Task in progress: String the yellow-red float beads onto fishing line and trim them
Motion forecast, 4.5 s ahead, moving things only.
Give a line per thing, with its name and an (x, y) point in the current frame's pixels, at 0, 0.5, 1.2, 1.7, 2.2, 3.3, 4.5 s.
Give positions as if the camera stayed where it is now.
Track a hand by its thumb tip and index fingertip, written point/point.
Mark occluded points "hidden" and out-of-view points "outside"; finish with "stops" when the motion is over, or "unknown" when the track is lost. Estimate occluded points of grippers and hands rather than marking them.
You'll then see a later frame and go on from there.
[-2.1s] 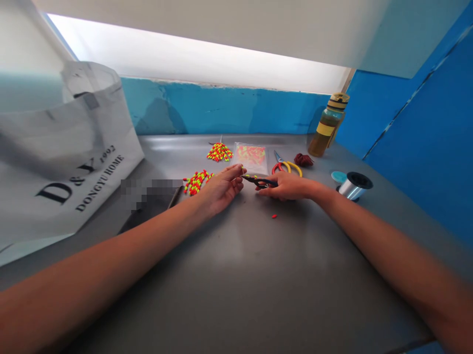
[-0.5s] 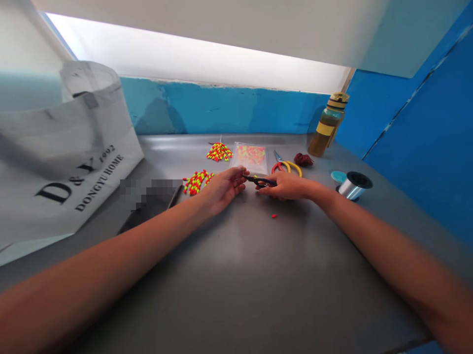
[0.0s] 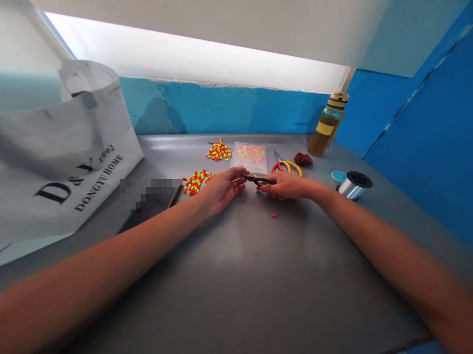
dark blue-handled pliers: (259, 180) (260, 180) (259, 179) (268, 176) (248, 218) (244, 215) (244, 215)
left hand: (244, 172)/(244, 171) (245, 172)/(245, 171) (244, 172)/(246, 171) (240, 169)/(239, 169) (236, 160)/(236, 161) (243, 151)/(241, 154) (255, 187)/(257, 182)
right hand: (260, 192)/(265, 195) (260, 192)/(266, 195) (260, 191)/(266, 195) (262, 186)/(269, 183) (250, 211)/(256, 205) (249, 173)/(250, 182) (255, 175)/(256, 174)

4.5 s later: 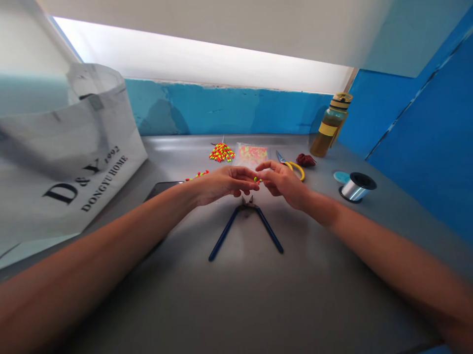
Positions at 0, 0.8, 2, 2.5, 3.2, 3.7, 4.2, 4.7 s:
yellow-green float bead: (256, 180) (249, 191) hidden hidden hidden hidden hidden hidden
left hand: (258, 188)/(259, 183) (255, 202)/(257, 200) (253, 204)/(246, 202) (254, 207)/(248, 205) (253, 207)/(249, 202) (252, 207)/(250, 203) (251, 210)/(251, 203) (254, 212)/(252, 206)
right hand: (258, 176)/(259, 176) (251, 199)/(251, 201) (247, 200)/(252, 203) (248, 203)/(250, 205) (247, 204)/(251, 208) (247, 206)/(252, 209) stops

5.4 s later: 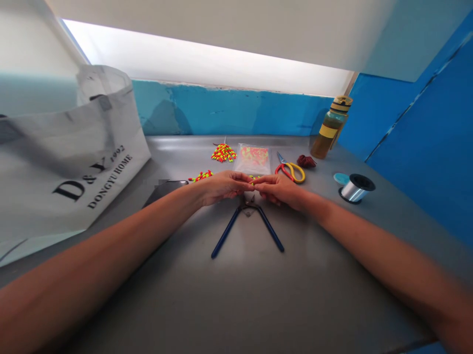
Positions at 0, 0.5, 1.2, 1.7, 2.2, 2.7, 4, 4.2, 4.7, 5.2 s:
dark blue-handled pliers: (248, 215) (248, 215) (248, 215) (248, 215) (248, 215) (247, 215) (267, 172) (265, 170) (263, 180) (262, 178)
red float bead: hidden (288, 207) (276, 218) stops
left hand: (257, 190)/(253, 188) (250, 180)/(248, 176) (253, 181)/(250, 177) (253, 181)/(250, 176) (250, 179)/(249, 175) (251, 181)/(250, 175) (253, 183)/(253, 178) (254, 184)/(251, 178) (253, 183)/(250, 179) (254, 178)/(252, 180)
right hand: (254, 190)/(250, 190) (255, 182)/(254, 187) (269, 213)/(267, 216) (263, 227)/(273, 226) (269, 214)/(270, 219) (265, 224)/(271, 227) (266, 177)/(267, 170) (264, 182)/(263, 177) (262, 190)/(264, 184) (255, 185)/(263, 192)

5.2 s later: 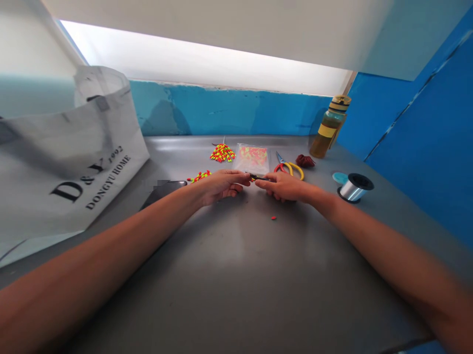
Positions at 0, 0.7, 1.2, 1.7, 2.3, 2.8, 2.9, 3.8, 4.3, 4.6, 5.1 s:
dark blue-handled pliers: (261, 178) (261, 178) (261, 178) (268, 177) (268, 173) stops
red float bead: (273, 217) (273, 217) (273, 217) (267, 212) (269, 211) (269, 211) (269, 211) (271, 218) (268, 222) (271, 216) (261, 199)
yellow-green float bead: (251, 179) (253, 180) (254, 180) hidden hidden hidden hidden hidden hidden (267, 209) (263, 209)
left hand: (252, 178)/(251, 180) (253, 180)/(252, 179) (253, 181)/(251, 180) (258, 188)/(257, 186) (260, 193)/(258, 190) (260, 196)/(254, 193) (261, 197)/(253, 193) (269, 208)/(258, 196) (269, 211)/(260, 201) (270, 204)/(268, 202) (263, 183)/(263, 185)
right hand: (253, 185)/(262, 192) (255, 181)/(264, 192) (255, 180)/(263, 191) (261, 174)/(268, 187) (264, 170)/(267, 182) (264, 170)/(267, 181) (264, 170)/(267, 181) (263, 171)/(269, 185) stops

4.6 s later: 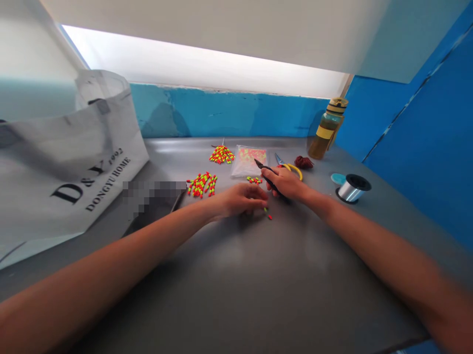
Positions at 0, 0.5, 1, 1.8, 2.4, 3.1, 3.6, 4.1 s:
dark blue-handled pliers: (267, 173) (265, 174) (266, 173) (265, 173) (265, 173) (263, 173) (258, 176) (257, 178)
red float bead: (270, 217) (260, 200) (265, 212) stops
left hand: (268, 205)/(267, 203) (262, 185)/(262, 186) (247, 188)/(257, 182) (253, 192)/(258, 188) (252, 190)/(255, 190) (246, 172)/(245, 173) (245, 167)/(242, 167) (244, 167)/(241, 167)
right hand: (262, 171)/(269, 185) (261, 174)/(267, 187) (261, 173)/(268, 187) (260, 174)/(267, 187) (260, 175)/(267, 187) (258, 175)/(266, 189) (254, 182)/(264, 193) (253, 186)/(263, 195)

